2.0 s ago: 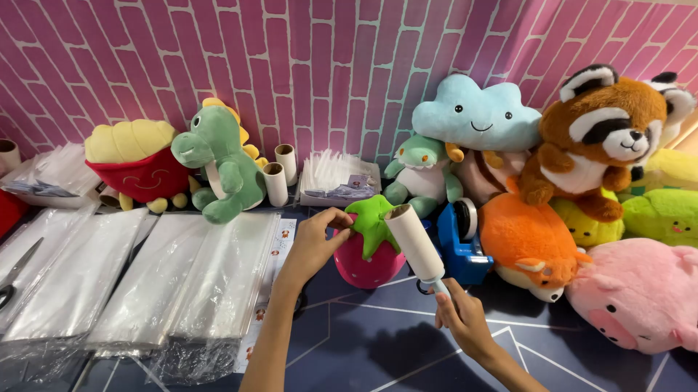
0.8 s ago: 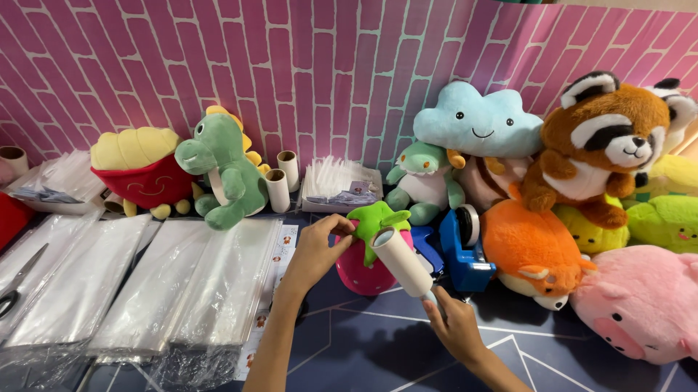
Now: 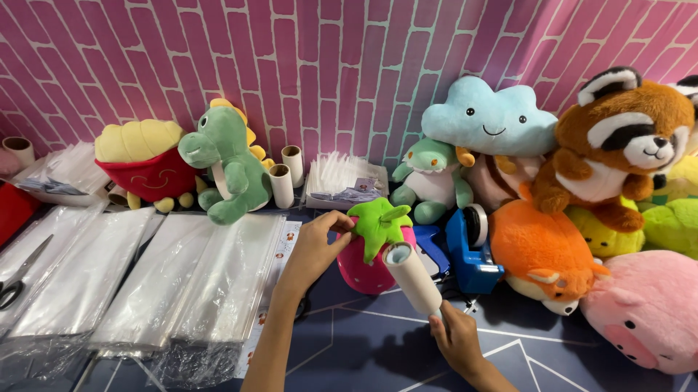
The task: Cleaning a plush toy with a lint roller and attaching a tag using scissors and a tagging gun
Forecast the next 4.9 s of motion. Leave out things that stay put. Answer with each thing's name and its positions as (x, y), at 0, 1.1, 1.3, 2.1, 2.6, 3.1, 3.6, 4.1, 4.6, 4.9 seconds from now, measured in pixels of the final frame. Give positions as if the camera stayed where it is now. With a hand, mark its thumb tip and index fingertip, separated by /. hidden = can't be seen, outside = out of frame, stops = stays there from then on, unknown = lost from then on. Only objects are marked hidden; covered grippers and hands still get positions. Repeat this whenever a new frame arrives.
lint roller with light blue handle: (418, 289) (400, 294) (405, 288) (397, 291) (407, 293) (428, 273) (421, 270) (444, 259) (456, 252) (435, 251)
left hand: (350, 236)/(353, 229) (351, 236)/(352, 229) (352, 238)/(354, 229) (351, 236)/(353, 228) (347, 235)/(351, 228) (348, 235)/(350, 230) (345, 236)/(348, 231) (344, 237)/(347, 232) (337, 233)/(341, 229) (330, 231)/(332, 227)
right hand: (434, 316)/(438, 323) (421, 320)/(427, 314) (422, 316)/(428, 310) (418, 319)/(423, 309) (427, 321)/(436, 325) (439, 308)/(430, 307) (434, 306)/(426, 306) (448, 296)/(436, 300) (458, 287)/(446, 297) (457, 297)/(452, 282)

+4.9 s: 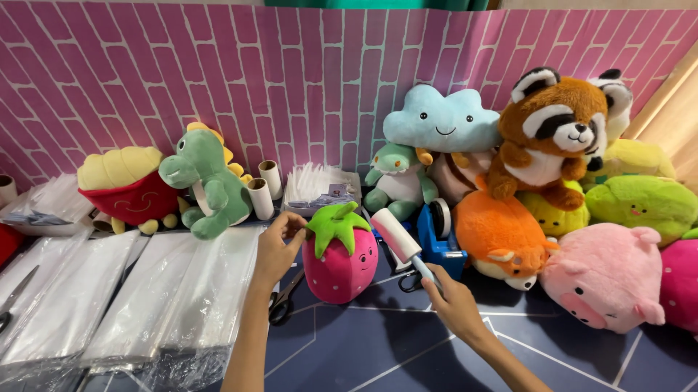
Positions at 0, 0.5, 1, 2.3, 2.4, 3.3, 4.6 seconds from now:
pink strawberry plush toy: (340, 257) (346, 284) (351, 278) (342, 268) stops
lint roller with light blue handle: (402, 243) (397, 278) (390, 280) stops
paper tag with a dog picture: hidden hidden (268, 281) (268, 281) (268, 281) (269, 299) (251, 292)
left hand: (304, 232)/(305, 228) (315, 238)/(314, 239) (321, 248)/(319, 247) (254, 286)/(262, 278) (251, 300)/(257, 292) (260, 322)/(256, 294) (238, 297)/(236, 290)
right hand: (425, 281)/(420, 270) (413, 308)/(406, 289) (394, 287)/(390, 265) (387, 287)/(382, 267) (366, 311)/(353, 296) (275, 348)/(276, 316) (283, 344)/(280, 318)

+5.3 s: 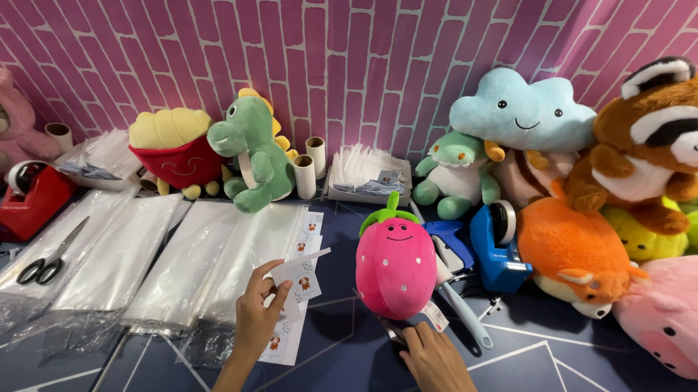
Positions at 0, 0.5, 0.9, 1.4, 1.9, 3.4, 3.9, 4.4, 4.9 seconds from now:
black-handled scissors: (397, 338) (407, 360) (428, 345) (472, 222) (494, 220) (444, 260) (455, 270) (466, 275) (469, 275)
paper tag with a dog picture: (299, 279) (294, 272) (334, 230) (401, 215) (428, 239) (401, 205) (423, 219) (430, 228) (434, 227)
left hand: (288, 283)/(281, 264) (280, 274)/(268, 258) (318, 224)/(318, 202) (386, 213)/(390, 195) (425, 231)/(429, 213) (430, 218)/(417, 216) (449, 233)/(440, 227) (459, 242)/(448, 232) (462, 241)/(453, 239)
right hand: (404, 353)/(408, 341) (432, 375)/(440, 367) (454, 379)/(439, 371) (474, 250)/(448, 237) (460, 246)/(462, 245) (443, 288)/(429, 292) (464, 302)/(435, 300) (476, 318)/(443, 310) (479, 322)/(441, 309)

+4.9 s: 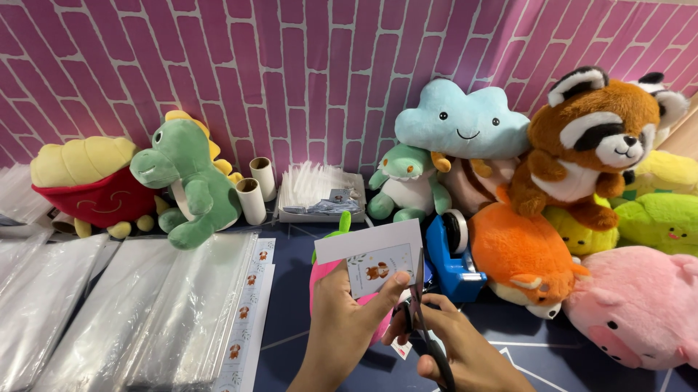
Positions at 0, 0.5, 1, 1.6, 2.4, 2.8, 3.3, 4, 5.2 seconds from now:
black-handled scissors: (418, 305) (417, 306) (417, 307) (417, 307) (415, 307) (416, 309) (416, 308) (417, 308) (413, 323)
paper tag with a dog picture: (374, 260) (374, 263) (374, 263) (373, 262) (371, 263) (371, 264) (370, 266) (371, 267) (380, 280)
left hand: (404, 274)/(397, 269) (406, 276)/(400, 281) (405, 277)/(397, 277) (402, 278)/(396, 271) (400, 281)/(393, 266) (403, 282)/(394, 268) (404, 283)/(397, 268) (403, 284)/(395, 269) (402, 294)/(395, 296)
right hand: (425, 369)/(393, 344) (427, 376)/(390, 346) (425, 373)/(390, 350) (422, 372)/(393, 353) (414, 368)/(394, 353) (410, 364)/(399, 351) (408, 362)/(397, 351) (403, 357)/(399, 353) (399, 353)/(407, 370)

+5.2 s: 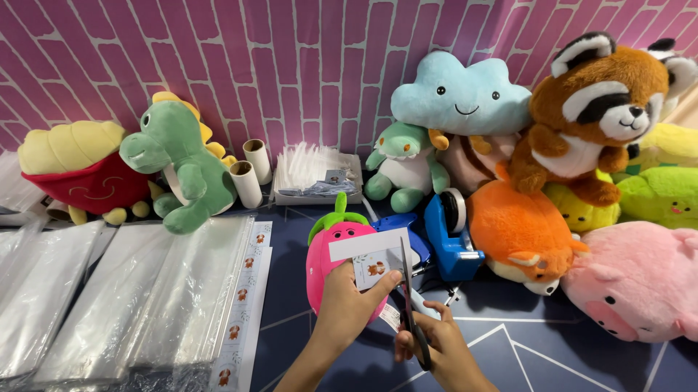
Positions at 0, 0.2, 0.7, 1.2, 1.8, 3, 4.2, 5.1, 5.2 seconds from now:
black-handled scissors: (409, 302) (412, 302) (413, 306) (415, 306) (415, 304) (414, 303) (453, 298) (478, 294) (472, 295)
paper tag with a dog picture: (375, 259) (378, 260) (380, 265) (381, 267) (380, 267) (381, 267) (344, 245) (417, 283) (412, 284)
left hand: (397, 272)/(390, 275) (401, 275)/(394, 277) (403, 280)/(397, 279) (405, 281)/(397, 282) (405, 280)/(399, 278) (405, 279)/(400, 276) (365, 259)/(371, 248) (411, 290)/(408, 288) (415, 292)/(420, 279)
right hand: (395, 331)/(404, 347) (398, 334)/(405, 345) (400, 338)/(409, 346) (401, 336)/(407, 350) (401, 334)/(410, 351) (401, 333)/(414, 350) (435, 329)/(425, 334) (435, 303)/(438, 313) (431, 306)/(437, 321)

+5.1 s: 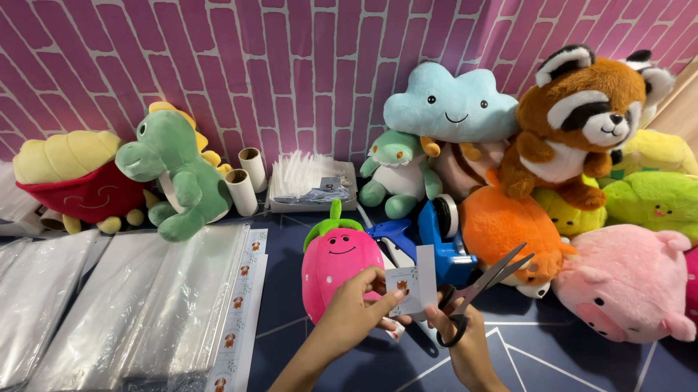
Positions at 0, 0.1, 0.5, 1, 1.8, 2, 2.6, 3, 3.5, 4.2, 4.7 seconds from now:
pink strawberry plush toy: (341, 271) (341, 271) (325, 265) (295, 270) stops
black-handled scissors: (469, 295) (463, 296) (405, 315) (391, 321) (402, 318) stops
paper tag with a dog picture: (409, 285) (404, 286) (357, 252) (354, 251) (374, 263) (379, 266) (379, 269) (383, 272) stops
left hand: (403, 292)/(400, 290) (407, 293)/(412, 281) (357, 256)/(360, 257) (355, 254)/(357, 253) (374, 269)/(370, 249) (380, 273)/(378, 266) (381, 276)/(381, 271) (386, 280)/(386, 279) stops
right hand: (427, 305)/(431, 315) (423, 307)/(429, 323) (408, 367)/(401, 370) (389, 357)/(392, 373) (400, 351)/(398, 363) (398, 354)/(399, 363) (402, 357)/(400, 367) (407, 358)/(396, 359) (410, 357)/(393, 351) stops

